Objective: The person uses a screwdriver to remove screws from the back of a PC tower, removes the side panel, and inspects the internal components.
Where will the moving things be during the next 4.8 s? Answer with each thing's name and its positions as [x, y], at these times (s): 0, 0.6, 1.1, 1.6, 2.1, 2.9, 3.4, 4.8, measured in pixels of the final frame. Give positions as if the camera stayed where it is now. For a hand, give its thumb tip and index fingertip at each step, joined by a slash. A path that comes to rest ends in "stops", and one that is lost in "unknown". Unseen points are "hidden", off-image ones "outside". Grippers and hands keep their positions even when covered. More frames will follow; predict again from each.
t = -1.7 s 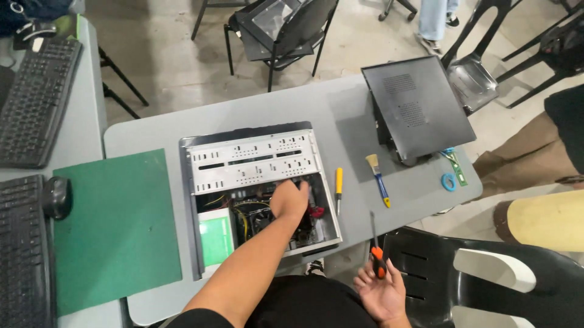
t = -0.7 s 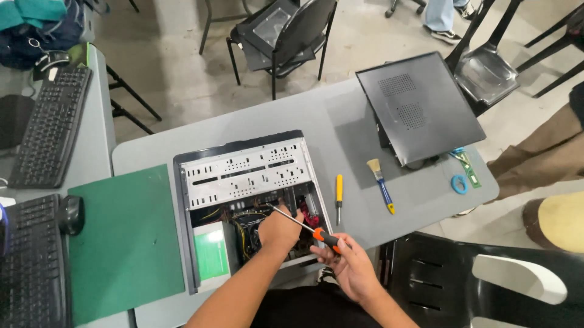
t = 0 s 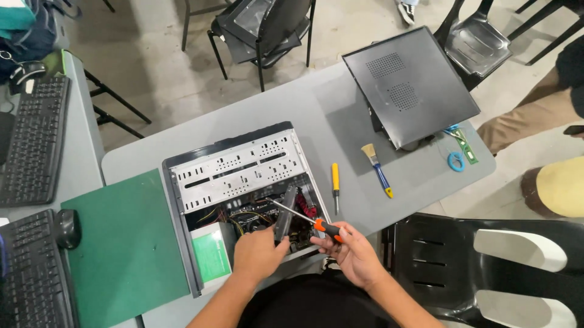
orange and black screwdriver: [320, 225] [353, 210] [368, 254] [372, 291] [353, 264] [368, 289] [370, 262] [339, 205]
silver hard drive with blue label: [285, 214] [118, 244] [90, 231] [97, 218] [94, 210] [125, 179] stops
left hand: [285, 237]/[277, 245] [113, 281]/[116, 270] [80, 245]/[89, 237] [90, 237]/[95, 242] [80, 232]/[87, 229] [116, 200]/[127, 206] [157, 238]/[167, 233] [233, 257]/[205, 225]
right hand: [340, 229]/[327, 230] [357, 232]/[342, 227] [352, 268]/[350, 258] [352, 300]/[358, 292] [340, 281]/[342, 271] [352, 304]/[355, 294] [356, 269]/[360, 270] [326, 208]/[328, 212]

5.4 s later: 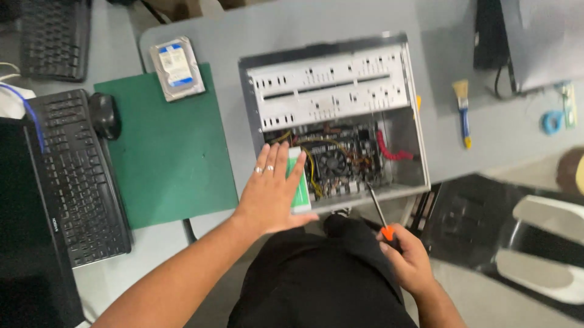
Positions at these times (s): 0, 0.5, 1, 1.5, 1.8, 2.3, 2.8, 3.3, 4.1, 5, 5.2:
orange and black screwdriver: [387, 232] [343, 270] [331, 280] [322, 274] [320, 273] [319, 275] [320, 271] [328, 269] [324, 275] [325, 270] [323, 268]
left hand: [319, 218]/[304, 152] [313, 206]/[306, 161] [311, 231]/[318, 202] [319, 226]/[318, 207] [318, 225]/[317, 206] [314, 225]/[318, 208] [316, 224]/[313, 207] [313, 224]/[312, 206] [339, 295]/[330, 295] [343, 287]/[328, 287] [338, 285]/[331, 282]
right hand: [382, 243]/[381, 243] [346, 283]/[343, 276] [333, 291]/[323, 288] [323, 284]/[312, 284] [321, 283]/[310, 284] [322, 285]/[313, 287] [311, 284]/[319, 267] [324, 281]/[328, 274] [347, 290]/[314, 313] [317, 292]/[335, 293] [343, 287]/[316, 297]

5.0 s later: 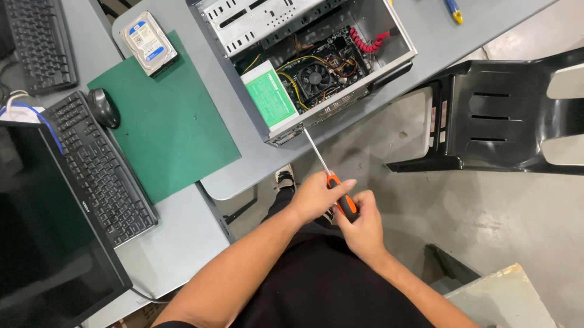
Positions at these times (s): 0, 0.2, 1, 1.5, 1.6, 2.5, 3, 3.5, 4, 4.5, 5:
left hand: [351, 184]/[338, 193] [348, 187]/[342, 190] [348, 189]/[333, 196] [349, 188]/[332, 195] [349, 188]/[332, 196] [357, 181]/[341, 193] [345, 184]/[344, 185] [349, 185]/[347, 184] [349, 182]/[348, 183] [341, 179]/[343, 174] [348, 188]/[351, 182]
right hand: [333, 208]/[353, 205] [357, 194]/[333, 212] [345, 206]/[335, 198] [344, 206]/[334, 197] [344, 207]/[334, 197] [354, 204]/[345, 195] [364, 196]/[336, 206] [356, 196]/[336, 197] [356, 196]/[337, 201] [359, 191]/[341, 196] [363, 191]/[346, 191]

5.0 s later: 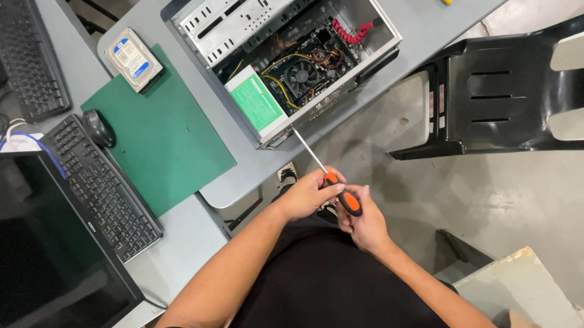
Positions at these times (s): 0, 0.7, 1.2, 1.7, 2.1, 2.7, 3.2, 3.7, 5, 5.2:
orange and black screwdriver: [330, 178] [334, 178] [349, 179] [372, 177] [374, 177] [367, 177] [355, 182] [338, 190] [336, 184] [332, 186]
left hand: [341, 188]/[344, 182] [335, 171]/[335, 172] [286, 135]/[295, 128] [290, 128]/[294, 129] [290, 127]/[293, 132] [280, 161]/[284, 168] [160, 171]/[164, 167] [121, 160]/[118, 153] [137, 143]/[135, 146] [125, 149]/[123, 151]
right hand: [357, 189]/[342, 190] [340, 201]/[354, 189] [354, 203]/[369, 192] [373, 201]/[389, 192] [376, 201]/[392, 193] [370, 198]/[384, 192] [356, 198]/[367, 197] [338, 205]/[349, 205] [337, 198]/[349, 198] [332, 199]/[344, 198]

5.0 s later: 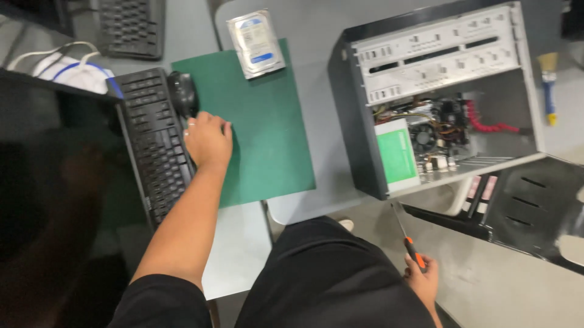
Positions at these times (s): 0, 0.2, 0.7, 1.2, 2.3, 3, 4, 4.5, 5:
orange and black screwdriver: [408, 241] [407, 242] [412, 249] [396, 256] [391, 243] [387, 243] [382, 242] [378, 242] [376, 239]
left hand: [227, 125]/[223, 127] [211, 126]/[207, 128] [208, 139]/[208, 139] [400, 197]/[405, 164] [421, 171]/[413, 155] [422, 173]/[415, 155] [420, 171]/[412, 154] [418, 170]/[411, 153] [382, 203]/[370, 193]
right hand: [408, 256]/[416, 258] [406, 257]/[415, 259] [414, 264]/[419, 265] [404, 276]/[402, 274] [398, 257]/[387, 256] [394, 258]/[385, 256] [392, 256]/[380, 252] [387, 252]/[376, 258] [382, 252]/[381, 248]

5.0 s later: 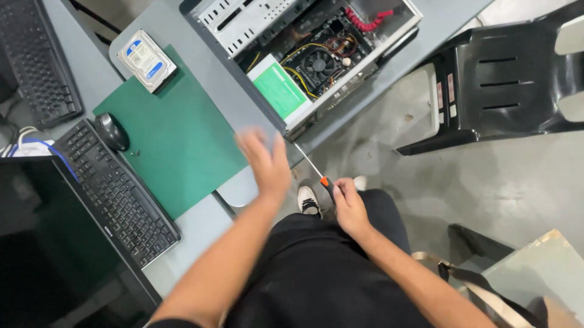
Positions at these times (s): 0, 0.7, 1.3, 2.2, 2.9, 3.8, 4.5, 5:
orange and black screwdriver: [325, 181] [325, 181] [324, 183] [325, 185] [328, 184] [354, 196] [358, 204] [356, 198]
small metal screw: hidden hidden hidden [296, 145] [296, 144] hidden hidden [135, 154]
left hand: [285, 140]/[274, 137] [334, 188]/[332, 184] [333, 186]/[331, 185] [335, 189]/[334, 185] [295, 145]/[297, 144] [257, 157]/[268, 167] [132, 160]/[133, 155] [123, 166]/[127, 159]
right hand: [334, 191]/[335, 188] [334, 199]/[336, 193] [327, 203]/[340, 192] [325, 204]/[338, 192] [334, 199]/[343, 194] [359, 210]/[365, 208] [365, 215]/[371, 217] [364, 207]/[369, 212]

